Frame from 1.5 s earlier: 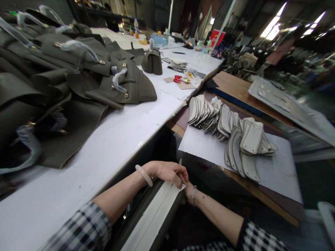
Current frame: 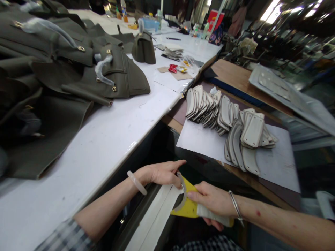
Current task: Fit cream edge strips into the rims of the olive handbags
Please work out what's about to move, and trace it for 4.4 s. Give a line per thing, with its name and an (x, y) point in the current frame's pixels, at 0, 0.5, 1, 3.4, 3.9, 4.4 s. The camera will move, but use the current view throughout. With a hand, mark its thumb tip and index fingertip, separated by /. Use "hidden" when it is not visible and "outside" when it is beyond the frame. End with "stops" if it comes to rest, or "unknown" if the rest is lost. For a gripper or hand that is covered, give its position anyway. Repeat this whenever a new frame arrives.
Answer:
olive handbag with cream insert: (153, 219) (151, 219) (151, 221) hidden (150, 241) (151, 239)
yellow notched scraper tool: (195, 204) (190, 208) (188, 207) hidden (152, 170) (181, 157)
right hand: (187, 194)/(194, 208) (184, 195)/(188, 210) (181, 193)/(184, 207) unknown

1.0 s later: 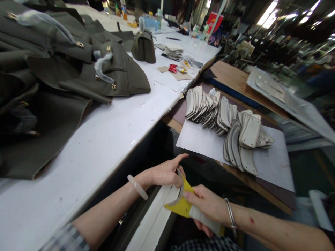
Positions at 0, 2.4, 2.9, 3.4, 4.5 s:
olive handbag with cream insert: (152, 222) hidden (152, 242) (152, 239) (154, 226)
yellow notched scraper tool: (189, 206) hidden (153, 169) (181, 157) (175, 166)

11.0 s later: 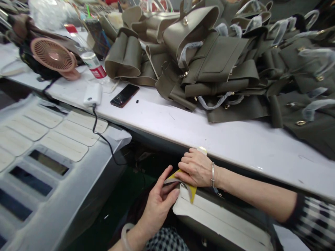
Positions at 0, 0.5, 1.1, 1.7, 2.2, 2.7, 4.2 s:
olive handbag with cream insert: (222, 223) (218, 218) (223, 218) (223, 231) (222, 226) (222, 223) (218, 214)
yellow notched scraper tool: (189, 181) (191, 188) (195, 193) (197, 202) (212, 195) (192, 178) (189, 170)
left hand: (177, 189)/(169, 166) (176, 191)/(175, 176) (177, 193)/(180, 180) (178, 188)/(185, 182) (182, 191)/(187, 181) (182, 187)/(190, 179) (185, 186)/(188, 182)
right hand: (174, 175)/(185, 172) (175, 178)/(185, 175) (179, 182)/(189, 179) (184, 187)/(194, 187) (200, 178)/(210, 187) (185, 169)/(194, 177) (184, 186)/(182, 180)

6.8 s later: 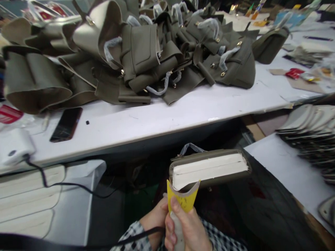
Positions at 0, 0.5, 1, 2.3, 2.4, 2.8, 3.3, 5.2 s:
olive handbag with cream insert: hidden hidden (209, 169) (220, 161) (219, 161) (217, 167) (213, 168) (209, 172)
yellow notched scraper tool: (181, 208) (181, 203) (182, 199) (197, 187) (198, 186) (208, 191) (214, 188) hidden
right hand: (176, 196)/(164, 206) (177, 191)/(162, 202) (177, 186)/(163, 200) unknown

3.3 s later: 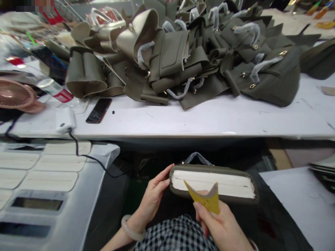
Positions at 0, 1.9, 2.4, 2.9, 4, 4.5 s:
olive handbag with cream insert: (214, 183) (206, 186) (204, 194) (204, 196) (203, 183) (204, 184)
yellow notched scraper tool: (208, 203) hidden (186, 157) (180, 167) (217, 119) (223, 120)
left hand: (170, 180)/(173, 166) (171, 179)/(173, 164) (170, 179)/(172, 164) (169, 181)/(173, 166) (175, 169)/(175, 164) (176, 167)/(177, 163)

